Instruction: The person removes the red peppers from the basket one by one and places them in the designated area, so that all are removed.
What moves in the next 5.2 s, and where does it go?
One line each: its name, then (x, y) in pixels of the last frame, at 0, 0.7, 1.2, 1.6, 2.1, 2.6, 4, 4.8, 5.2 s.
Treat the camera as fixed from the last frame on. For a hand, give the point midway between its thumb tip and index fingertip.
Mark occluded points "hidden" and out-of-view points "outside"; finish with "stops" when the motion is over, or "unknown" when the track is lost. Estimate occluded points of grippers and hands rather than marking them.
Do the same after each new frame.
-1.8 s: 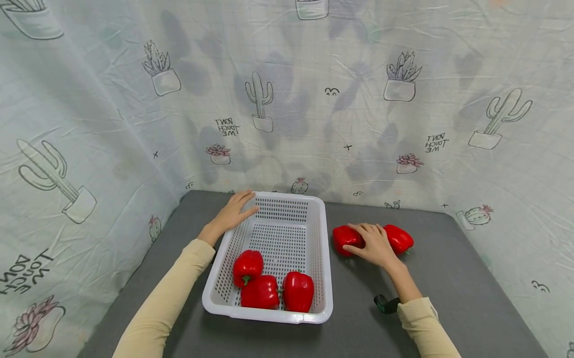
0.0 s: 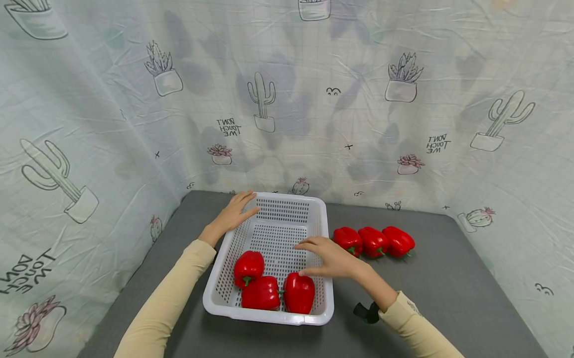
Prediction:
red bell pepper: (300, 293) (300, 293) (300, 293) (298, 293) (300, 290) (301, 275) (345, 240) (383, 246) (399, 254)
right hand: (294, 264) (287, 282) (287, 287) (288, 289) (290, 286) (293, 273) (348, 237) (387, 244) (405, 251)

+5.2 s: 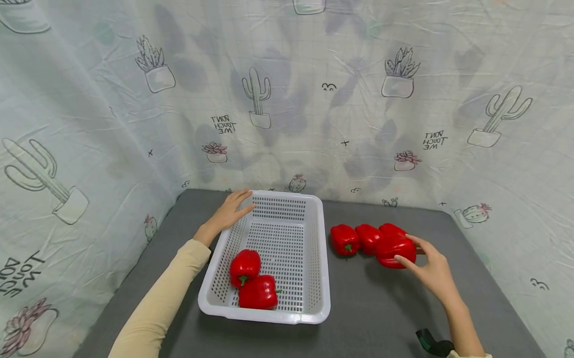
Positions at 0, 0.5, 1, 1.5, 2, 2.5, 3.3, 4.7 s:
red bell pepper: (396, 252) (409, 263) (413, 272) stops
right hand: (401, 249) (414, 259) (419, 267) (416, 260) (417, 254) (417, 245) (382, 228) (300, 227)

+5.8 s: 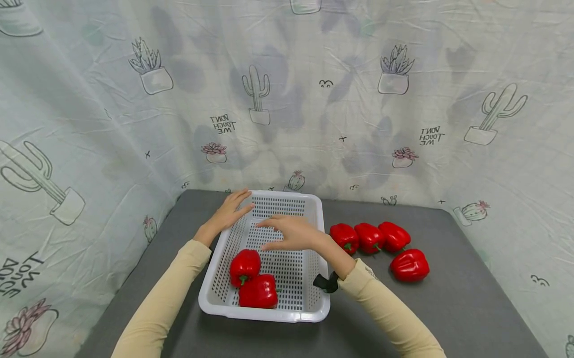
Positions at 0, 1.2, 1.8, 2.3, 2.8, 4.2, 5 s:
red bell pepper: (245, 266) (245, 266) (243, 267) (244, 263) (250, 256) (279, 236) (303, 228)
right hand: (256, 240) (237, 265) (237, 267) (238, 262) (244, 255) (275, 235) (301, 228)

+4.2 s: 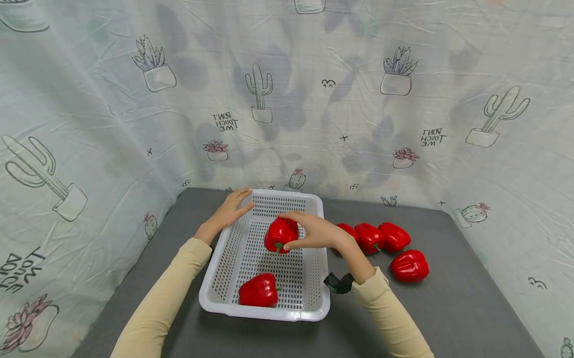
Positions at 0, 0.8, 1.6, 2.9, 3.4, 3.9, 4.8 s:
red bell pepper: (281, 235) (305, 226) (332, 231) (367, 254) (374, 262) stops
right hand: (277, 233) (304, 227) (333, 232) (369, 255) (373, 264) stops

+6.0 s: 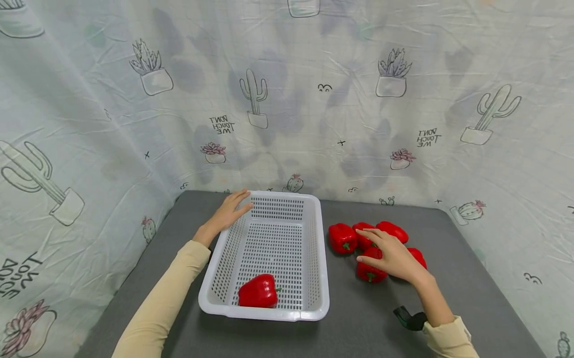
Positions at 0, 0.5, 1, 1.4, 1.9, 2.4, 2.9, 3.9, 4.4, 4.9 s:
red bell pepper: (257, 291) (257, 291) (257, 291) (257, 291) (257, 291) (257, 291) (257, 291) (254, 277) (257, 266) (268, 251)
right hand: (356, 247) (336, 240) (314, 239) (293, 245) (270, 254) (259, 266) (254, 273) (254, 277) (258, 267) (270, 252)

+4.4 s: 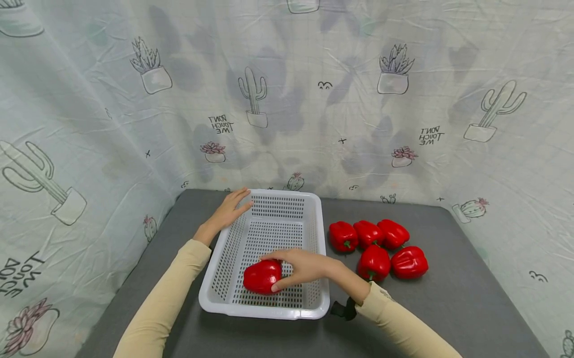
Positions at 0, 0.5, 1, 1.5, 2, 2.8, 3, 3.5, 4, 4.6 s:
red bell pepper: (263, 276) (275, 261) (299, 244) (323, 243) (342, 245) (341, 265) (340, 267) (342, 265) stops
right hand: (263, 277) (276, 261) (302, 245) (328, 245) (345, 250) (340, 268) (339, 271) (344, 269) (347, 263) (349, 256)

